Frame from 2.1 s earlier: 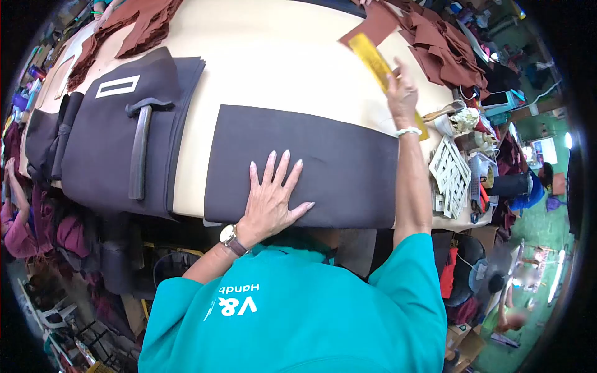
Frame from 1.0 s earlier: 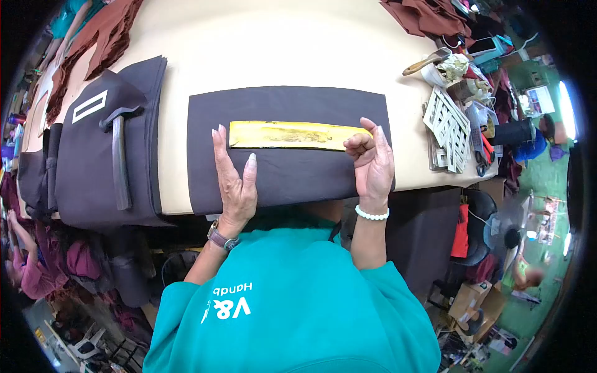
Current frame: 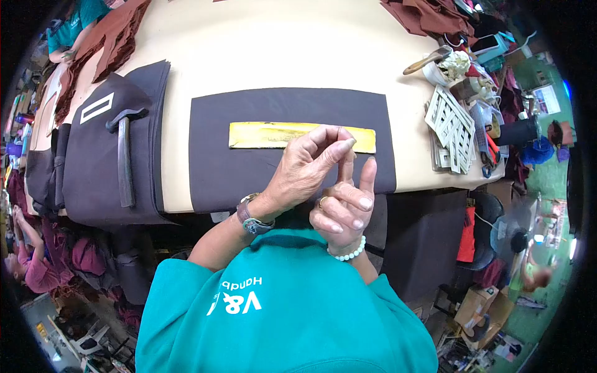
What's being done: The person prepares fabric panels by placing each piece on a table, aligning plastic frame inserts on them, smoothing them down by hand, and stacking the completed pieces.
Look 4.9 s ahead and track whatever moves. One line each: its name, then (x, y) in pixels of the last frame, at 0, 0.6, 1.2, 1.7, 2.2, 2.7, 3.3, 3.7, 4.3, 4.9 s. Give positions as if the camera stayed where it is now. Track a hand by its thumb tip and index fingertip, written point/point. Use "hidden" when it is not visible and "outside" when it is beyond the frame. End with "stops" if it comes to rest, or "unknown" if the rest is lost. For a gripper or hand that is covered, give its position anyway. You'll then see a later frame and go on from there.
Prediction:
yellow ruler strip: (298, 133) (298, 133) (299, 134) (291, 103) (291, 98) (291, 98) (290, 98) (285, 98) (290, 99) hidden
left hand: (345, 144)/(351, 142) (323, 150)/(335, 171) (241, 155)/(228, 133) (239, 132)/(227, 113) stops
right hand: (368, 162)/(349, 133) (366, 182)/(319, 152) (364, 152)/(383, 136) (356, 123)/(363, 109) (347, 126)/(358, 110) stops

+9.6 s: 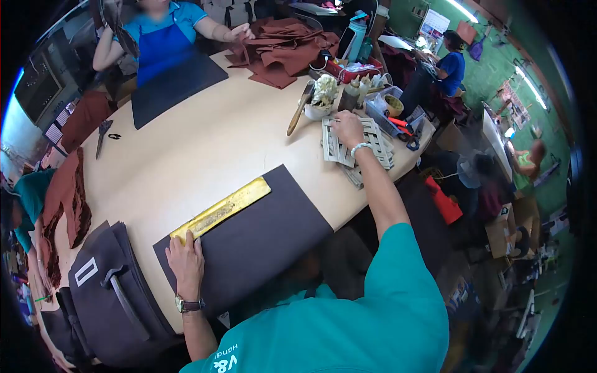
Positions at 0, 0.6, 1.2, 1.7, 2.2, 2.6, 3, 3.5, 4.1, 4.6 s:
yellow ruler strip: (221, 211) (222, 209) (219, 209) (216, 214) (218, 213) (218, 212) (215, 215) (218, 207) (218, 207) (240, 188)
white plastic frame insert: (328, 138) (351, 104) (247, 210) (229, 230) stops
left hand: (196, 240)/(188, 232) (195, 236)/(190, 233) (181, 233)/(184, 230) (192, 245)/(183, 230) (193, 245)/(183, 230) (193, 245)/(184, 231) (199, 260)/(204, 244) (194, 262)/(204, 245) (196, 271)/(202, 254) (194, 264)/(173, 254)
right hand: (332, 123)/(336, 119) (348, 82)/(348, 80) (276, 198)/(275, 187) (252, 213)/(256, 199) (255, 211)/(257, 197) (254, 211)/(257, 197) (203, 254)/(203, 232) (254, 218)/(260, 191) (266, 228)/(261, 206) (238, 197)/(236, 187)

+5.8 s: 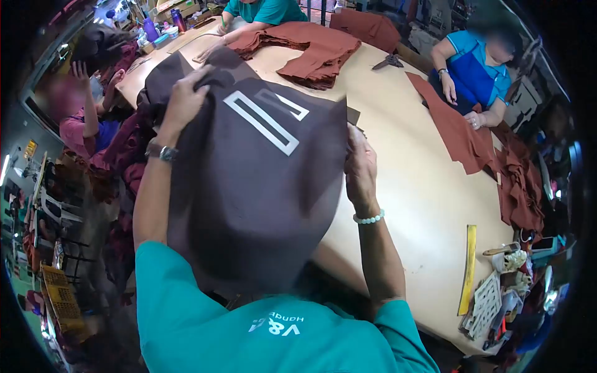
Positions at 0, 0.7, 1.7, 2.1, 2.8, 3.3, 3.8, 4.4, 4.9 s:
dark fabric panel: (257, 177) (258, 144) (282, 154) stops
white plastic frame insert: (261, 122) (269, 98) (286, 106) stops
metal hammer: hidden hidden hidden hidden (331, 171) (304, 173) stops
left hand: (205, 85)/(207, 65) (219, 75)/(222, 59) (300, 112)/(289, 97) (302, 114)/(290, 98) (304, 116)/(289, 97) (294, 109)/(289, 91) (367, 170)/(370, 141) (399, 270)/(408, 250) (400, 272)/(408, 251)
right hand: (343, 132)/(341, 122) (346, 127)/(363, 111) (356, 150)/(359, 147) (324, 154)/(330, 149) (364, 154)/(366, 150) (381, 210)/(404, 195) (444, 358)/(445, 359) (452, 357)/(450, 356) outside/(448, 372)

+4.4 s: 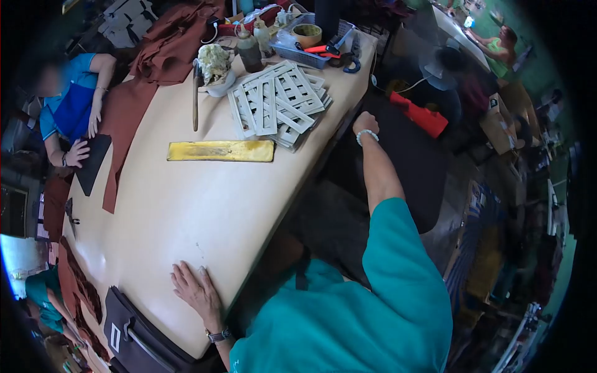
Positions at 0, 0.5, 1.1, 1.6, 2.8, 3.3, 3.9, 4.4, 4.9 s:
yellow ruler strip: (221, 151) (221, 151) (221, 151) (221, 151) (186, 275) (197, 267) (185, 254) (189, 248) (183, 251)
dark fabric panel: (396, 163) (396, 168) (203, 224) (210, 262) (226, 259) stops
left hand: (202, 272)/(181, 263) (203, 272)/(182, 264) (201, 273)/(189, 261) (180, 331)/(154, 333) (222, 301)/(192, 296) (199, 311)/(174, 309) (182, 302)/(169, 297) unknown
right hand: (362, 118)/(363, 119) (392, 118)/(387, 119) (157, 267)/(158, 269) (202, 261)/(188, 236) (177, 253)/(170, 241) (222, 236)/(218, 214) (217, 230)/(211, 217) (215, 234)/(208, 213) (215, 234)/(207, 213)

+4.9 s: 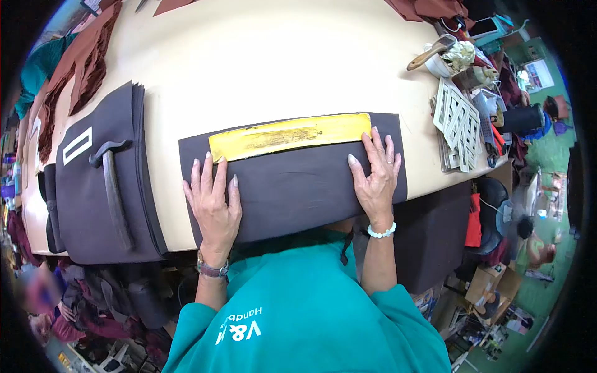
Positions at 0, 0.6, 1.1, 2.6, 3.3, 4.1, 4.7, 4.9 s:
yellow ruler strip: (290, 134) (286, 134) (288, 134) (307, 133) (308, 132) (303, 135) (297, 135) (294, 137)
white plastic frame insert: hidden hidden hidden hidden hidden (448, 111) (464, 98) (383, 134)
left hand: (232, 181)/(223, 160) (232, 182)/(222, 158) (231, 182)/(221, 158) (269, 175)/(264, 144) (269, 175)/(265, 142) (268, 175)/(259, 144) stops
right hand: (351, 159)/(364, 136) (349, 159)/(364, 134) (350, 160)/(365, 135) (344, 196)/(349, 187) (332, 210)/(338, 210) (440, 135)/(449, 126) (500, 133)/(489, 121) (427, 136)/(416, 125)

